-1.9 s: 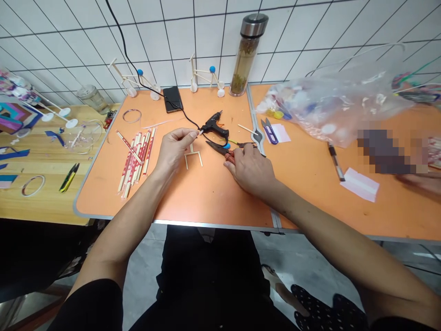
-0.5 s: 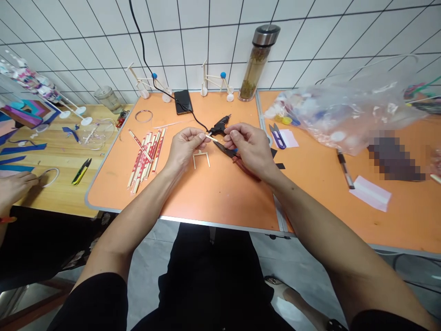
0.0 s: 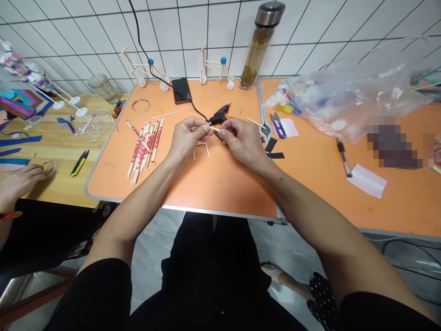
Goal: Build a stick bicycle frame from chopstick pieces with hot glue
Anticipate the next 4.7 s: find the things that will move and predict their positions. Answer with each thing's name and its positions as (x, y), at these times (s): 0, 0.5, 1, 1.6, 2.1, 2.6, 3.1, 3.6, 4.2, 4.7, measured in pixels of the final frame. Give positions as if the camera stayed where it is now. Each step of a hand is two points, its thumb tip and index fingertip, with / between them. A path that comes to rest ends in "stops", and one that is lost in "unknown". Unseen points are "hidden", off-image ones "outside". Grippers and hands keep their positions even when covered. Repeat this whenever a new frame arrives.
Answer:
short wooden stick piece: (214, 129) (213, 132) (212, 133) (212, 137) (215, 136) (212, 142) (200, 158) stops
left hand: (213, 127)/(207, 129) (212, 130)/(206, 131) (210, 132)/(206, 133) (209, 136)/(207, 137) (212, 136)/(210, 136) (197, 132)/(198, 133) (191, 153)/(194, 154) (190, 158)/(195, 158) stops
right hand: (216, 130)/(219, 136) (220, 134)/(219, 137) (220, 135)/(218, 138) (220, 138)/(218, 141) (221, 138)/(220, 141) (219, 143)/(218, 146) (210, 153)/(209, 157) stops

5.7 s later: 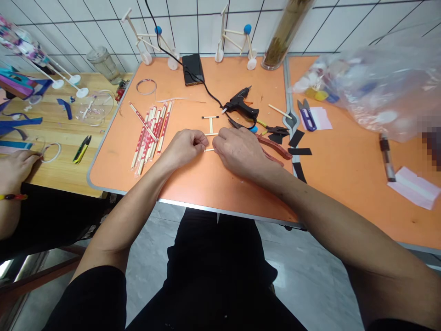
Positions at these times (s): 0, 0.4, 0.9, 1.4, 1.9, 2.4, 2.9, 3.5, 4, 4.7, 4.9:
short wooden stick piece: (210, 150) (210, 150) (213, 145) (215, 138) (216, 141) (215, 142) (216, 139) (214, 141) (217, 133) stops
left hand: (200, 149)/(206, 149) (200, 149)/(206, 149) (204, 146)/(207, 147) (221, 140)/(211, 145) (220, 145)/(213, 147) (212, 146)/(211, 147) (215, 143)/(212, 147) (213, 146)/(212, 146) (218, 139)/(213, 135) (214, 133)/(206, 135) (213, 133)/(206, 135)
right hand: (223, 144)/(219, 149) (225, 145)/(219, 149) (228, 141)/(222, 146) (221, 139)/(218, 144) (221, 140)/(217, 148) (224, 143)/(219, 151) (223, 139)/(218, 147) (227, 141)/(219, 150) (223, 133)/(220, 141) (226, 132)/(221, 133) (227, 134)/(222, 137)

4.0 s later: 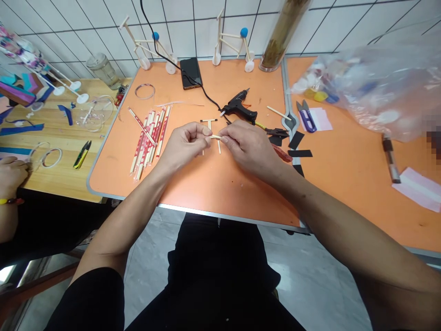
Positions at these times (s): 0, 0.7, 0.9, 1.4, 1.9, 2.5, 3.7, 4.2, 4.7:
short wooden stick piece: (215, 137) (214, 135) (214, 137) (214, 138) (211, 141) (209, 150) (209, 153) (213, 152) (213, 152)
left hand: (216, 143)/(210, 139) (211, 137)/(203, 139) (210, 138)/(204, 140) (210, 139)/(206, 142) (209, 139)/(204, 145) (197, 149)/(202, 150) (203, 153)/(207, 155) stops
right hand: (221, 137)/(219, 145) (223, 136)/(219, 136) (224, 138)/(220, 141) (222, 142)/(222, 145) (218, 143)/(216, 147) (219, 146)/(217, 152) (218, 149)/(214, 153) (224, 145)/(215, 150) (220, 150)/(218, 157)

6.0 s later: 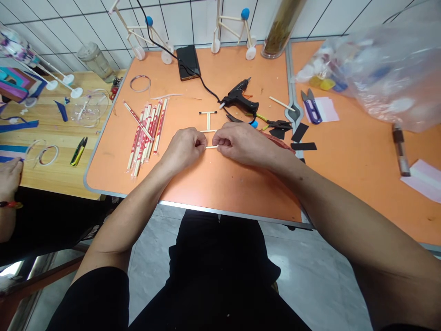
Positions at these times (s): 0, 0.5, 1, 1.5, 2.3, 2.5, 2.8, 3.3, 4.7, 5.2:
left hand: (199, 147)/(205, 151) (202, 148)/(207, 149) (203, 147)/(208, 149) (203, 147)/(207, 149) (203, 147)/(207, 150) (202, 146)/(206, 150) (203, 147)/(206, 150) (195, 141)/(196, 145) (194, 137)/(203, 136) (189, 130)/(197, 127)
right hand: (220, 145)/(216, 151) (218, 145)/(215, 151) (226, 145)/(218, 150) (225, 144)/(217, 148) (228, 145)/(227, 150) (228, 145)/(227, 150) (227, 145)/(226, 149) (231, 144)/(226, 149) (222, 142)/(217, 147) (231, 130)/(221, 132)

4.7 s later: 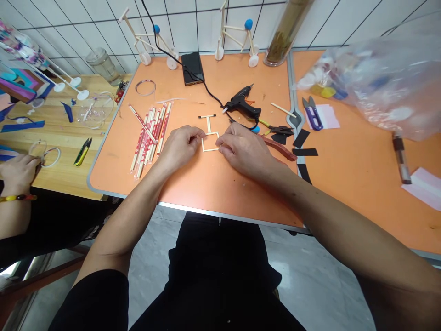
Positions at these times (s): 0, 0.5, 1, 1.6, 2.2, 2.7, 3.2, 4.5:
short wooden stick piece: (211, 150) (212, 149) (210, 150) (207, 150) (208, 153) (211, 143) (219, 141) (224, 167)
left hand: (197, 140)/(206, 139) (192, 134)/(200, 131) (204, 136)/(209, 133) (198, 148)/(206, 147) (199, 146)/(205, 148) (210, 134)/(209, 140) (222, 141)/(210, 144) (212, 166)/(215, 169)
right hand: (224, 146)/(219, 151) (233, 134)/(224, 136) (219, 147)/(216, 151) (214, 146)/(212, 151) (214, 147)/(214, 155) (221, 143)/(217, 147) (224, 140)/(220, 146) (233, 164)/(232, 170)

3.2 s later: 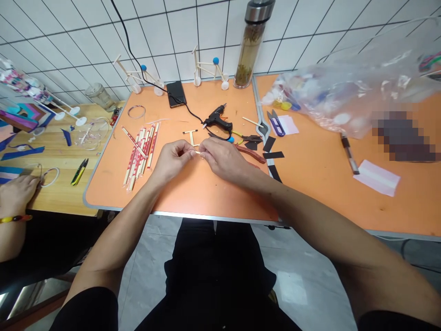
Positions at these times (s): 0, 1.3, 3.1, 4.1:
short wooden stick piece: (198, 153) (207, 174) stops
clear plastic bag of caps: (348, 89) (348, 89) (343, 87) (365, 88)
left hand: (201, 152)/(193, 156) (198, 174)/(201, 177) (196, 171)/(200, 172) (260, 175)/(248, 177)
right hand: (204, 152)/(202, 157) (215, 172)/(216, 177) (390, 100)/(383, 97) (296, 167)/(294, 158)

